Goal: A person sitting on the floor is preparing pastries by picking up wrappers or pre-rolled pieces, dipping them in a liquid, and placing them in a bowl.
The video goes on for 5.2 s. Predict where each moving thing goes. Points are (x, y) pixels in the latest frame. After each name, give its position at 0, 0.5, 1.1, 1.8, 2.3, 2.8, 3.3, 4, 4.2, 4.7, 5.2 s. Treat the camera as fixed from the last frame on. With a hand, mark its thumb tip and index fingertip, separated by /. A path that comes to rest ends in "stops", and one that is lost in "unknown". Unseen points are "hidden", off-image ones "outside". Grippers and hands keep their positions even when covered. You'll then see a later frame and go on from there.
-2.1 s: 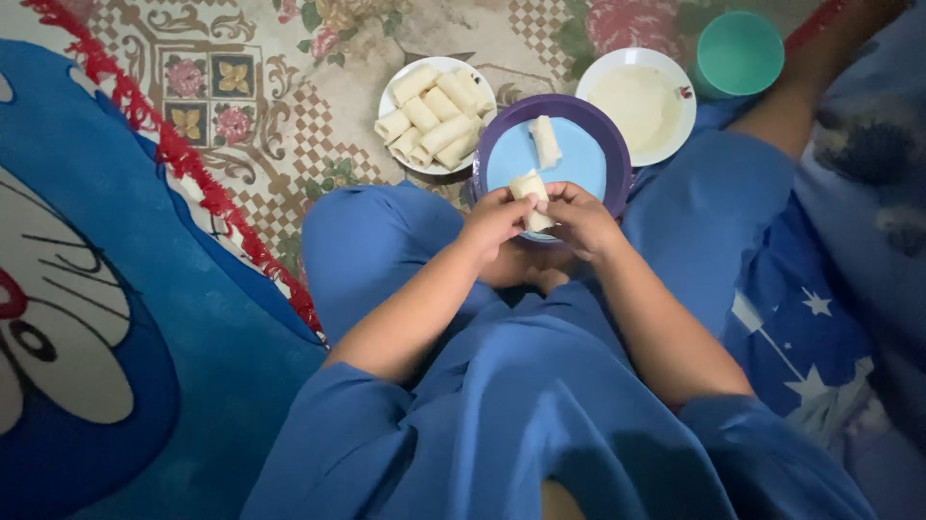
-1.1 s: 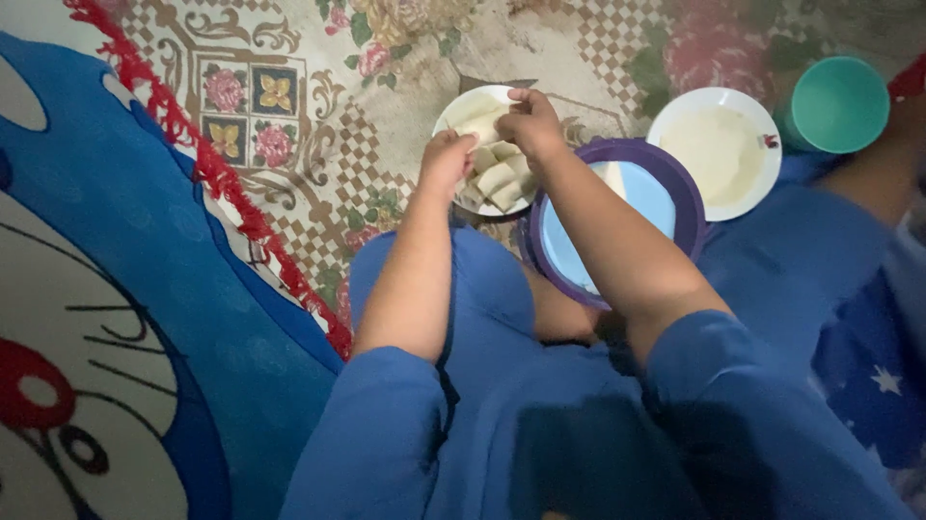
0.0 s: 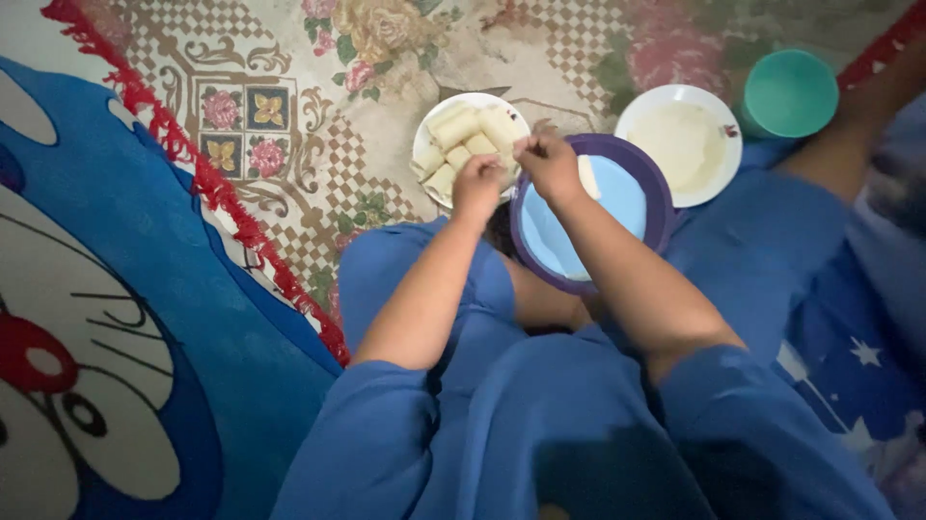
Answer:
pale rolled pastry: (587, 178) (587, 178) (588, 181) (582, 193) (564, 202) (519, 176) (487, 142) (491, 155) stops
left hand: (499, 168)/(498, 161) (582, 250)/(585, 249) (580, 183)/(567, 175) (590, 201)/(572, 190) (578, 202)/(559, 198) (509, 181)/(499, 179) (476, 157)/(472, 163) (462, 158)/(462, 148) (502, 192)/(509, 183) (558, 236)/(562, 223) (563, 241)/(560, 240)
right hand: (519, 152)/(518, 149) (592, 239)/(589, 244) (608, 198)/(605, 181) (591, 208)/(592, 194) (565, 228)/(569, 209) (534, 181)/(535, 162) (502, 141)/(503, 127) (534, 156)/(540, 153) (561, 200)/(566, 198) (613, 244)/(613, 229) (595, 265)/(598, 257)

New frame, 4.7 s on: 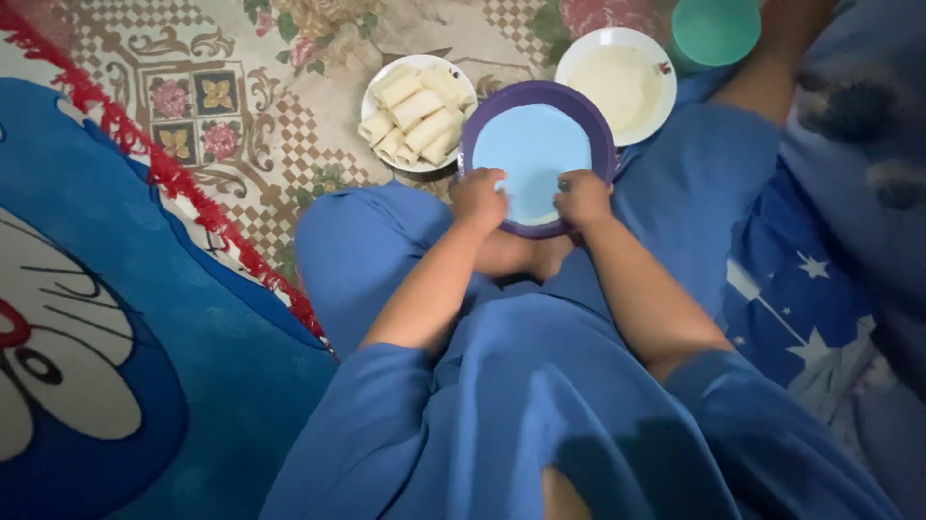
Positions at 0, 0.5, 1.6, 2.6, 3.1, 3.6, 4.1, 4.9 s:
left hand: (499, 191)/(503, 178) (507, 197)/(505, 196) (509, 185)/(505, 183) (517, 195)/(513, 196) (525, 201)/(534, 172) (525, 193)/(528, 177) (408, 135)/(410, 127) (412, 156)/(413, 158)
right hand: (560, 197)/(560, 182) (544, 219)/(547, 212) (542, 198)/(535, 167) (539, 198)/(531, 177) (541, 186)/(541, 171) (532, 200)/(528, 194) (510, 154)/(510, 154) (449, 140)/(455, 125)

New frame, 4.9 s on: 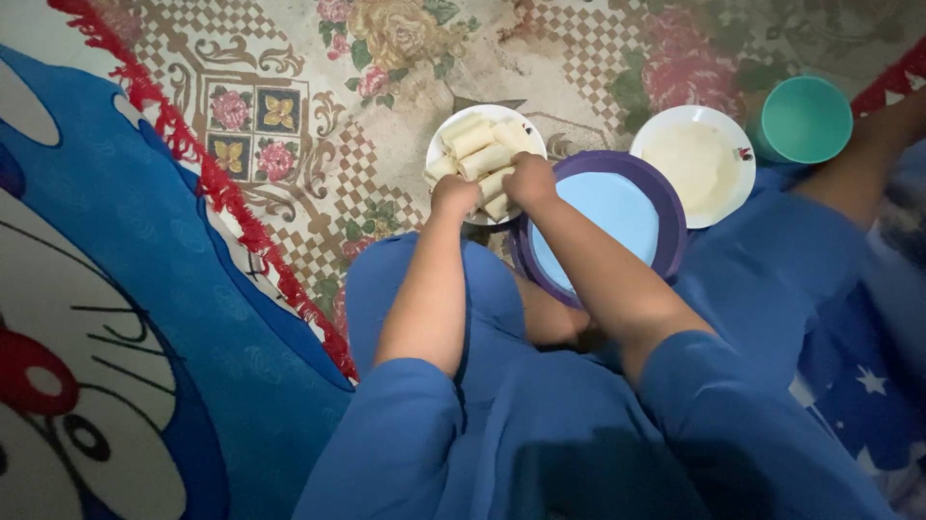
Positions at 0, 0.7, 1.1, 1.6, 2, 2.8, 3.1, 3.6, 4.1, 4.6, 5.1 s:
pale rolled pastry: (493, 183) (495, 183) (495, 182) (558, 203) (600, 230) (577, 247) (554, 251) (552, 251) (562, 261) (566, 263) (555, 245)
left hand: (470, 190)/(468, 191) (480, 203)/(471, 196) (495, 199)/(482, 189) (556, 226)/(541, 205) (588, 243)/(578, 216) (564, 226)/(550, 214) (518, 205)/(504, 187) (525, 215)/(519, 188) (546, 231)/(551, 236) (552, 238)/(553, 243) (512, 220)/(509, 205)
right hand: (508, 179)/(514, 164) (506, 183)/(508, 164) (504, 180)/(502, 161) (552, 198)/(553, 193) (581, 231)/(588, 223) (570, 244)/(576, 230) (548, 252)/(555, 239) (551, 251)/(556, 241) (561, 245)/(558, 239) (567, 251)/(564, 244) (564, 255)/(565, 239)

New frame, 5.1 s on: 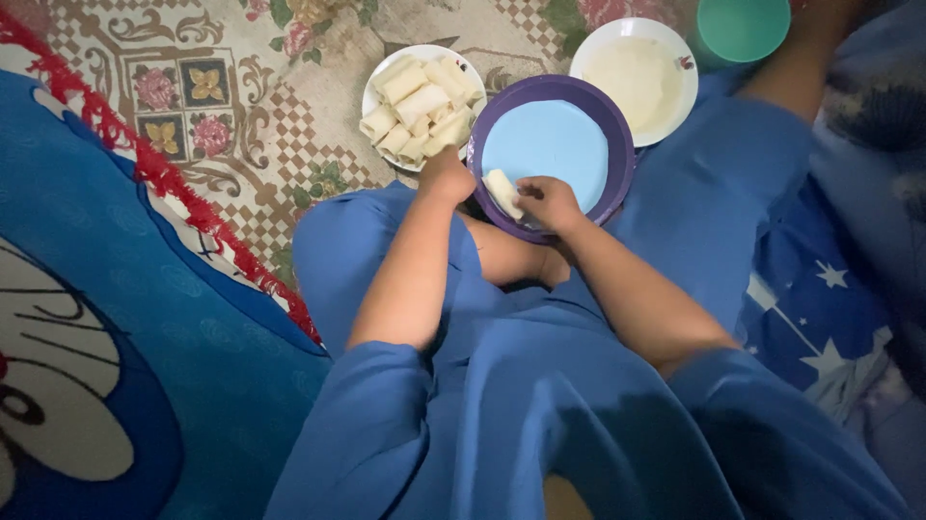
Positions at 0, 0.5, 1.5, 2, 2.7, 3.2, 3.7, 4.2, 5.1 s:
pale rolled pastry: (421, 104) (421, 104) (420, 109) (427, 103) (470, 119) (526, 176) (525, 188) (517, 179) (512, 188)
left hand: (459, 174)/(455, 160) (465, 183)/(460, 167) (404, 119)/(395, 110) (419, 124)/(410, 118) (460, 137)/(458, 122) (516, 181)/(514, 170) (514, 178)/(510, 166) (490, 152)/(495, 134) (493, 171)/(506, 159)
right hand: (518, 204)/(517, 188) (506, 204)/(508, 190) (436, 126)/(439, 127) (427, 117)/(428, 126) (468, 126)/(474, 113) (526, 178)/(539, 155) (530, 184)/(530, 176) (524, 175)/(525, 171) (524, 188)/(521, 180)

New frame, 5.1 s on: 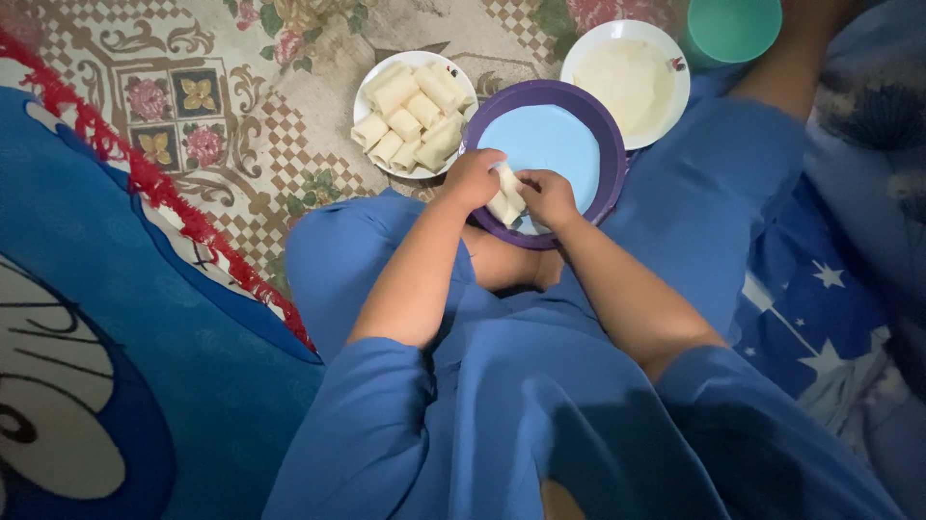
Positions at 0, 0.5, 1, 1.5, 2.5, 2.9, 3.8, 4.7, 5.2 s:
pale rolled pastry: (434, 90) (434, 90) (434, 90) (434, 90) (430, 86) (442, 102) (536, 171) (530, 149) (514, 176)
left hand: (491, 170)/(504, 158) (496, 176)/(509, 165) (501, 178)/(508, 166) (444, 120)/(441, 112) (423, 99)/(420, 100) (455, 108)/(452, 106) (546, 177)/(530, 169) (462, 151)/(449, 144) (495, 171)/(489, 152)
right hand: (522, 186)/(519, 178) (526, 180)/(528, 175) (530, 194)/(519, 165) (470, 124)/(467, 115) (438, 100)/(450, 85) (448, 123)/(462, 105) (533, 182)/(540, 169) (532, 161)/(540, 143) (524, 185)/(523, 167)

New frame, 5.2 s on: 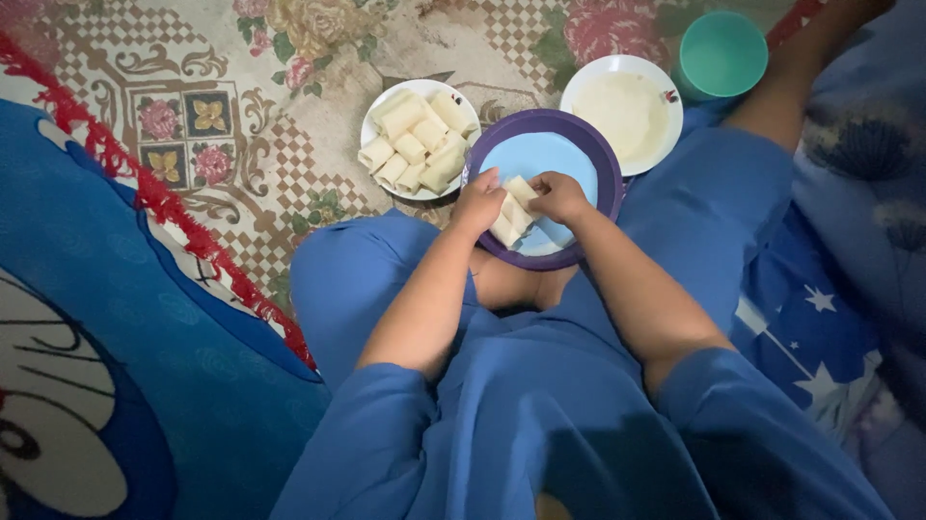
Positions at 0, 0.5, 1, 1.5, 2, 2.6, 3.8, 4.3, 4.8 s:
pale rolled pastry: (450, 113) (450, 113) (450, 113) (450, 113) (447, 105) (453, 96) (545, 202) (547, 208) (567, 218)
left hand: (504, 190)/(498, 171) (507, 191)/(502, 172) (501, 172)/(506, 165) (443, 137)/(440, 132) (446, 129)/(442, 128) (439, 122)/(429, 121) (542, 201)/(528, 183) (539, 195)/(534, 187) (508, 181)/(500, 172)
right hand: (532, 204)/(531, 187) (530, 203)/(534, 180) (498, 178)/(491, 161) (471, 135)/(471, 118) (464, 118)/(470, 100) (464, 108)/(467, 94) (541, 216)/(540, 193) (546, 212)/(550, 193) (566, 218)/(586, 187)

